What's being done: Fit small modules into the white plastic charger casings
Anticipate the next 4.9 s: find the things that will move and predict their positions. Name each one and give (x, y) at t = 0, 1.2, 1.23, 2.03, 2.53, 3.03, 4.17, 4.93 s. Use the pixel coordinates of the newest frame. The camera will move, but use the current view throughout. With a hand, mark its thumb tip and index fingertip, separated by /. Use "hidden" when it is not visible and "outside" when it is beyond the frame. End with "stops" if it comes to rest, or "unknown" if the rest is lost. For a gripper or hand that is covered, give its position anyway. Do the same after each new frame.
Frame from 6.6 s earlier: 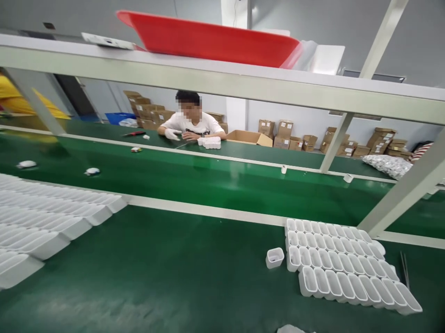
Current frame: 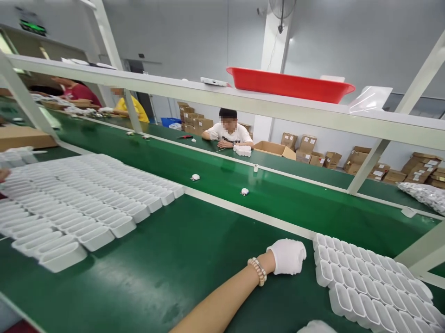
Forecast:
white plastic charger casing: (303, 253) hidden hidden (335, 269) (334, 269) (336, 270) (333, 272) hidden
small white module with circuit board: (245, 191) (259, 197) (261, 195) (391, 281) (383, 280) (368, 277) hidden hidden

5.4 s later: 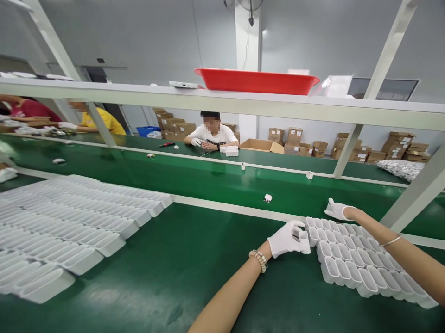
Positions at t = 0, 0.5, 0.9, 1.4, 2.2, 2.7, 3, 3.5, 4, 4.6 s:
white plastic charger casing: (304, 242) (299, 233) (298, 213) (327, 245) (329, 244) (332, 245) (326, 239) (337, 256) (338, 253) (335, 242)
small white module with circuit board: (268, 198) (274, 198) (291, 190) (411, 254) (384, 247) (377, 246) (408, 236) hidden hidden (428, 235)
left hand: (294, 248)/(293, 240) (300, 235)/(299, 232) (304, 222)/(303, 212) (325, 232)/(333, 210) (328, 229)/(329, 204) (329, 231)/(334, 206) (324, 227)/(327, 203) (336, 255)/(351, 233) (333, 242)/(343, 230) (335, 237)/(341, 211)

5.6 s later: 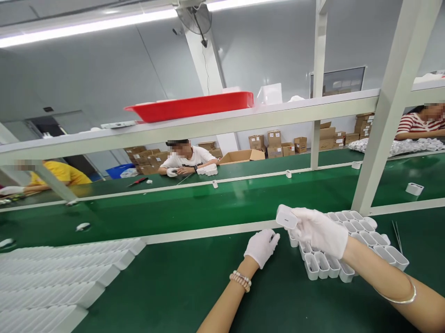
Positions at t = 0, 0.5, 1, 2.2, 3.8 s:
white plastic charger casing: (286, 217) (297, 200) (403, 186) stops
white plastic charger casing: (294, 239) (294, 239) (288, 239) (287, 241) (284, 239)
left hand: (276, 234)/(275, 240) (290, 251)/(292, 241) (289, 246)/(288, 252) (287, 247)/(286, 252) (285, 242)/(282, 245)
right hand: (288, 210)/(293, 219) (292, 194)/(295, 194) (351, 284)/(346, 272) (380, 215)/(368, 209) (368, 219)/(365, 214)

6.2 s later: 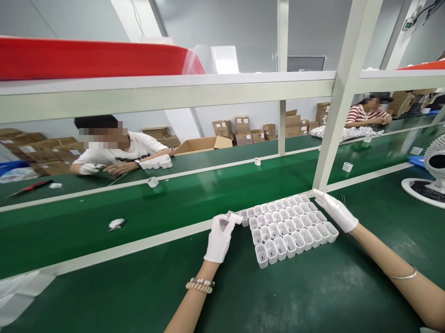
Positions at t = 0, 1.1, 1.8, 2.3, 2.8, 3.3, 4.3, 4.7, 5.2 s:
white plastic charger casing: (234, 219) hidden (235, 220) (235, 219) (223, 220) (232, 219) (225, 215) (220, 213) (221, 237)
small white module with circuit board: (116, 224) (116, 224) (116, 224) (116, 224) (116, 224) (116, 224) (160, 218) hidden (229, 230)

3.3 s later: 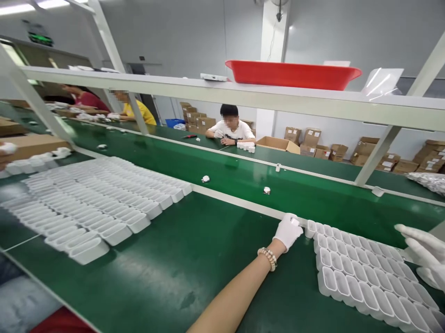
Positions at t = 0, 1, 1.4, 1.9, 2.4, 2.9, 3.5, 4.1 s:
white plastic charger casing: (296, 222) (305, 218) (310, 215) (336, 243) (337, 244) (346, 250) (346, 251) (339, 257)
small white module with circuit board: (267, 190) (274, 194) (332, 191) (421, 248) (408, 250) (401, 254) (417, 250) hidden
left hand: (301, 231)/(297, 220) (302, 232)/(300, 218) (313, 219)/(313, 211) (325, 233)/(348, 220) (326, 231)/(347, 219) (342, 237)/(355, 226) (343, 246)/(358, 221) (341, 258)/(354, 244)
right hand: (391, 233)/(384, 221) (274, 192)/(274, 192) (316, 203)/(317, 191) (355, 259)/(356, 239) (361, 258)/(359, 261) (355, 262)/(357, 271) (343, 252)/(338, 246) (340, 263)/(333, 262)

